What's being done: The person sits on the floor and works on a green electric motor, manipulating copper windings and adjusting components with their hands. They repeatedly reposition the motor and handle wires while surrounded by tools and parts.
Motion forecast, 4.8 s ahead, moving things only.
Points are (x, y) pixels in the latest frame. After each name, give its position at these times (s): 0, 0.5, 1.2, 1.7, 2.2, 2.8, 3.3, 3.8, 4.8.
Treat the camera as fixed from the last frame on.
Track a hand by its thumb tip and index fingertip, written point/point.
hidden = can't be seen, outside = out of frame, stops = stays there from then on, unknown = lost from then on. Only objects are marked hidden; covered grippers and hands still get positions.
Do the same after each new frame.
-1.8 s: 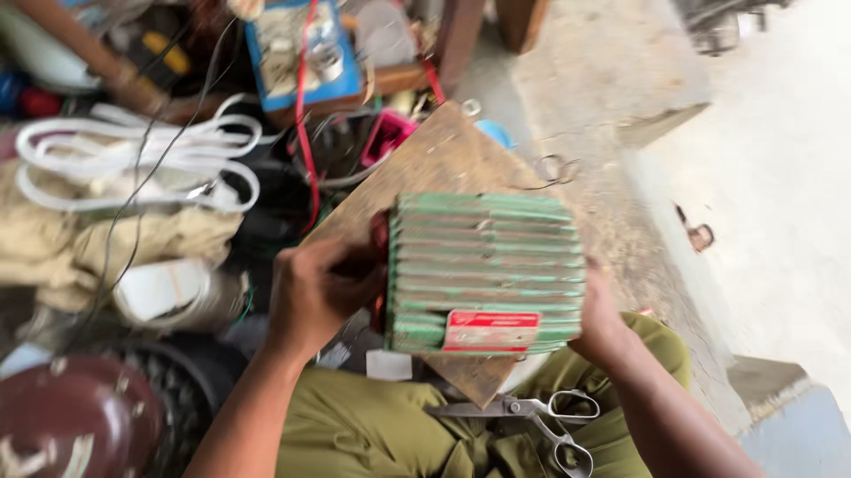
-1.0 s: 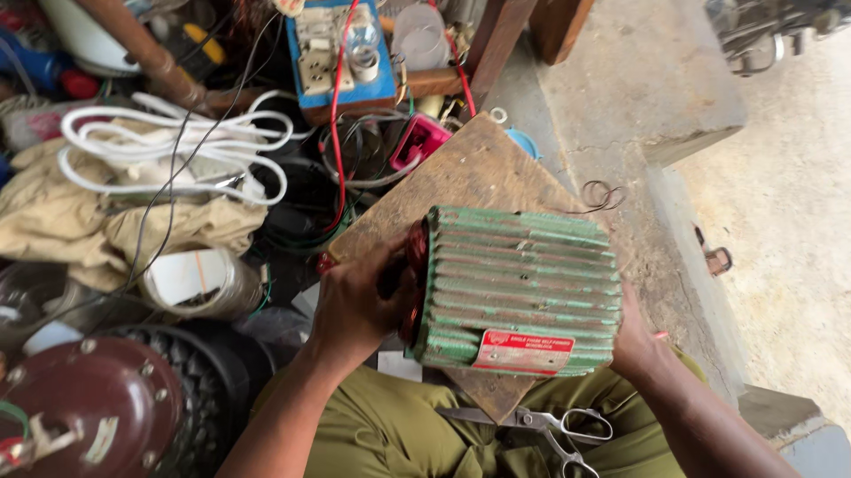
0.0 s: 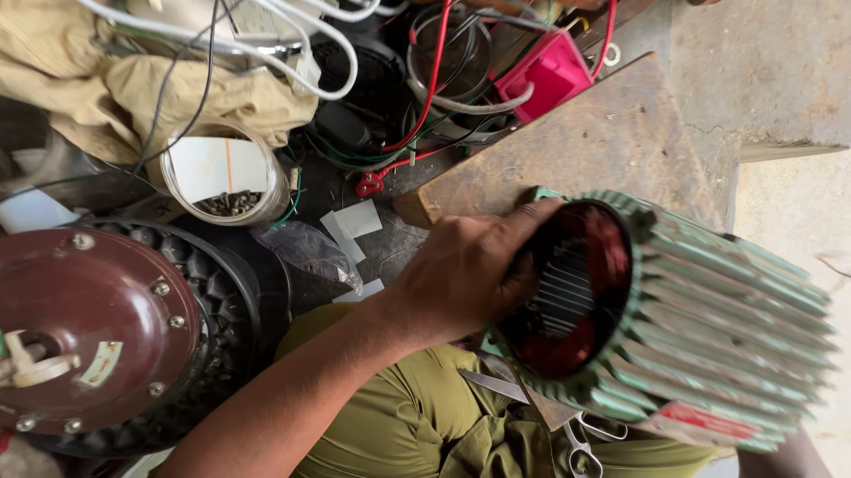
green ribbed electric motor housing: (672, 323) (652, 318) (519, 262) (468, 262) (483, 263) (479, 266) (491, 259) (479, 254) (529, 275)
left hand: (530, 267)/(556, 194) (524, 268)/(499, 263) (405, 200)/(404, 184) (356, 196)/(354, 182) (372, 182)/(368, 169) (347, 201)/(345, 186) (414, 155)/(411, 144) (400, 171)/(395, 159) (448, 254)/(417, 236)
right hand: (666, 343)/(673, 316) (647, 330)/(650, 299) (643, 319)/(658, 296) (625, 320)/(633, 314) (644, 338)/(646, 309) (644, 335)/(641, 317) (634, 320)/(625, 291) (604, 324)/(597, 301) (639, 353)/(631, 328)

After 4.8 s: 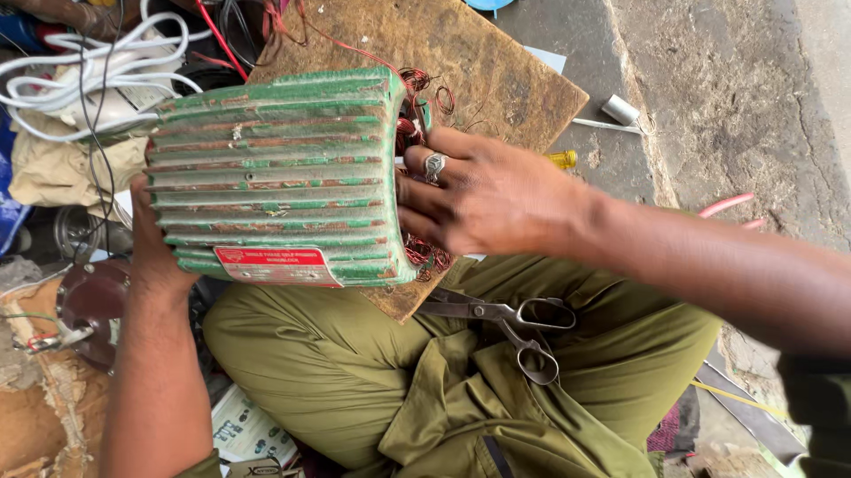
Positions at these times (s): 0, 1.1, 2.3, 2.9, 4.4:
green ribbed electric motor housing: (277, 178) (277, 170) (339, 159) (381, 152) (392, 137)
left hand: (218, 187)/(226, 183) (196, 178)/(212, 173) (268, 171)/(244, 130) (269, 164)/(253, 124) (282, 162)/(260, 142)
right hand: (446, 215)/(400, 192) (408, 193)/(410, 180) (438, 169)/(420, 155) (439, 186)/(435, 146) (501, 163)/(484, 135)

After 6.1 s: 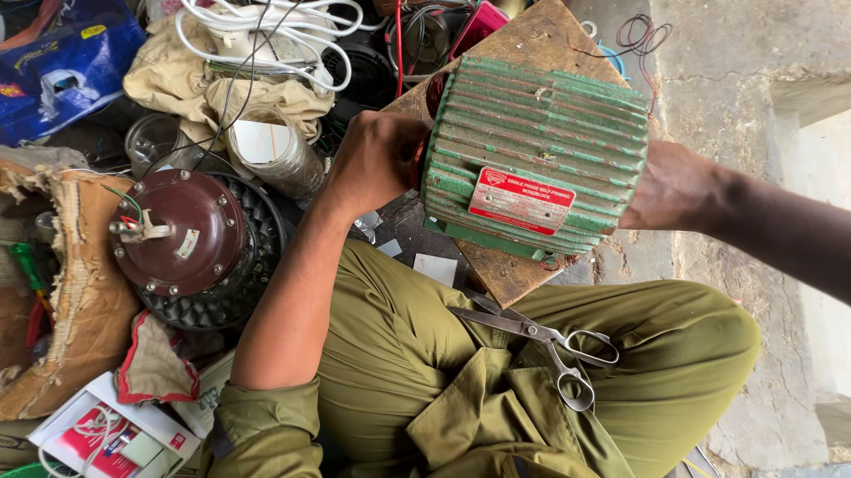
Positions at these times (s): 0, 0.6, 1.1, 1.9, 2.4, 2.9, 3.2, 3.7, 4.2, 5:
green ribbed electric motor housing: (535, 157) (535, 156) (541, 153) (540, 156) (548, 148) (553, 150) (561, 146) (564, 144) (567, 145) (574, 148)
left hand: (432, 142)/(429, 145) (454, 142)/(451, 103) (452, 138)/(457, 106) (434, 141)/(427, 143) (445, 128)/(436, 113) (456, 134)/(453, 110) (450, 136)/(450, 107) (450, 132)/(430, 148) (456, 133)/(439, 138) (460, 134)/(463, 113)
right hand: (617, 133)/(557, 145) (583, 186)/(580, 177) (555, 194)/(562, 153) (610, 199)/(564, 185) (617, 200)/(599, 169) (587, 182)/(596, 173) (590, 180)/(589, 148) (623, 206)/(610, 181) (645, 206)/(630, 189) (620, 185)/(621, 164)

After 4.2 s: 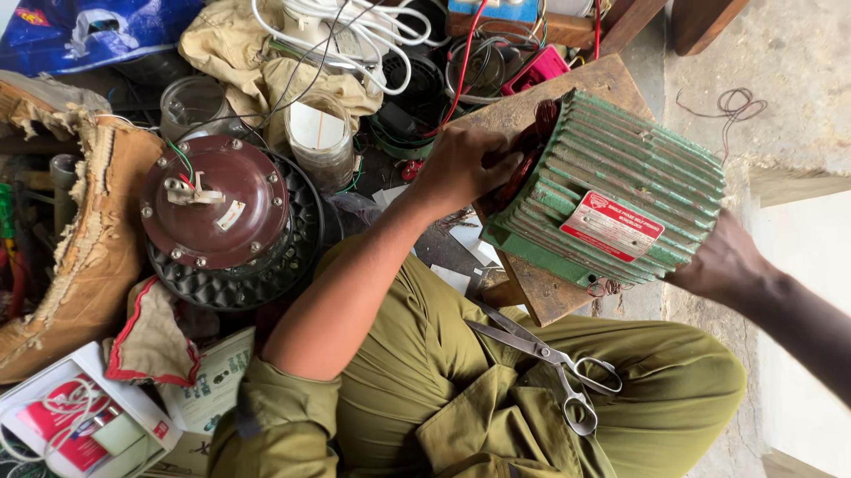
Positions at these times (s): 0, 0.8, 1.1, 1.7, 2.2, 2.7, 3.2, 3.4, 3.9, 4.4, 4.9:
green ribbed electric motor housing: (606, 189) (613, 192) (610, 193) (599, 194) (598, 193) (589, 194) (587, 194) stops
left hand: (516, 158)/(496, 160) (521, 160)/(525, 142) (514, 161)/(516, 137) (512, 158)/(484, 169) (516, 160)/(489, 155) (531, 133)/(528, 115) (501, 158)/(493, 152) (503, 157)/(493, 157) (508, 168)/(517, 140) (513, 165)/(518, 143) (495, 167)/(482, 162)
right hand: (657, 255)/(646, 237) (638, 232)/(642, 214) (628, 226)/(633, 202) (645, 256)/(617, 234) (635, 243)/(635, 225) (660, 251)/(624, 221) (639, 251)/(614, 235) (643, 245)/(602, 232) (622, 233)/(624, 225) (598, 231)/(608, 208) (621, 255)/(596, 231)

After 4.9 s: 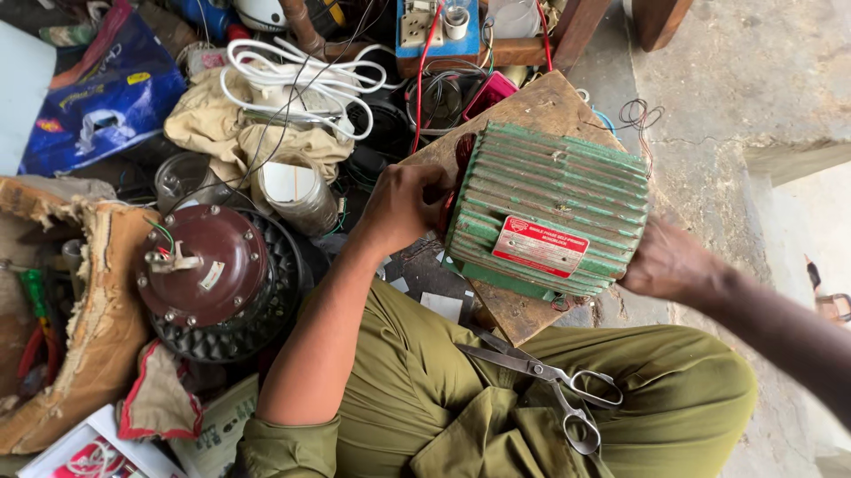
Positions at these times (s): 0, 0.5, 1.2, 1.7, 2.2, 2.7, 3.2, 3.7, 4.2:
left hand: (453, 197)/(441, 193) (454, 192)/(445, 192) (469, 196)/(465, 174) (462, 170)/(469, 151) (483, 158)/(475, 140) (455, 187)/(446, 178) (455, 184)/(446, 188) (471, 193)/(471, 164) (467, 190)/(465, 172)
right hand: (605, 262)/(576, 241) (601, 257)/(593, 239) (586, 236)/(593, 228) (581, 238)/(576, 215) (578, 248)/(574, 228) (604, 261)/(580, 243) (618, 193)/(574, 211) (601, 242)/(604, 235) (571, 234)/(579, 223)

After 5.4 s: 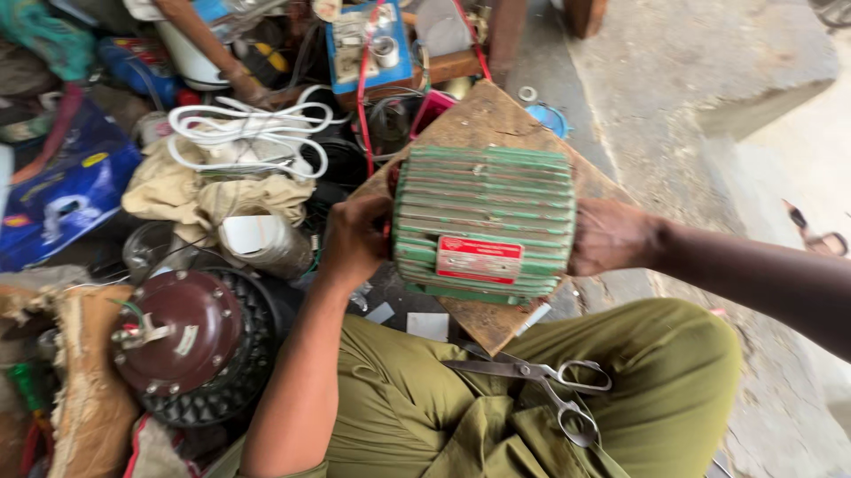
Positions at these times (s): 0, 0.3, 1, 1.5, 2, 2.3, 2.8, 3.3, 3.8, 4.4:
left hand: (401, 221)/(390, 221) (409, 209)/(396, 183) (406, 212)/(413, 183) (407, 209)/(390, 219) (403, 219)/(399, 215) (408, 213)/(401, 202) (408, 212)/(412, 189) (404, 164)/(410, 145) (432, 172)/(428, 145) (441, 183)/(437, 167)
right hand: (563, 250)/(518, 244) (557, 249)/(535, 228) (527, 237)/(524, 217) (554, 264)/(532, 245) (568, 238)/(554, 238) (563, 244)/(557, 233) (530, 229)/(531, 219) (540, 232)/(522, 209) (531, 240)/(506, 208) (536, 236)/(517, 209)

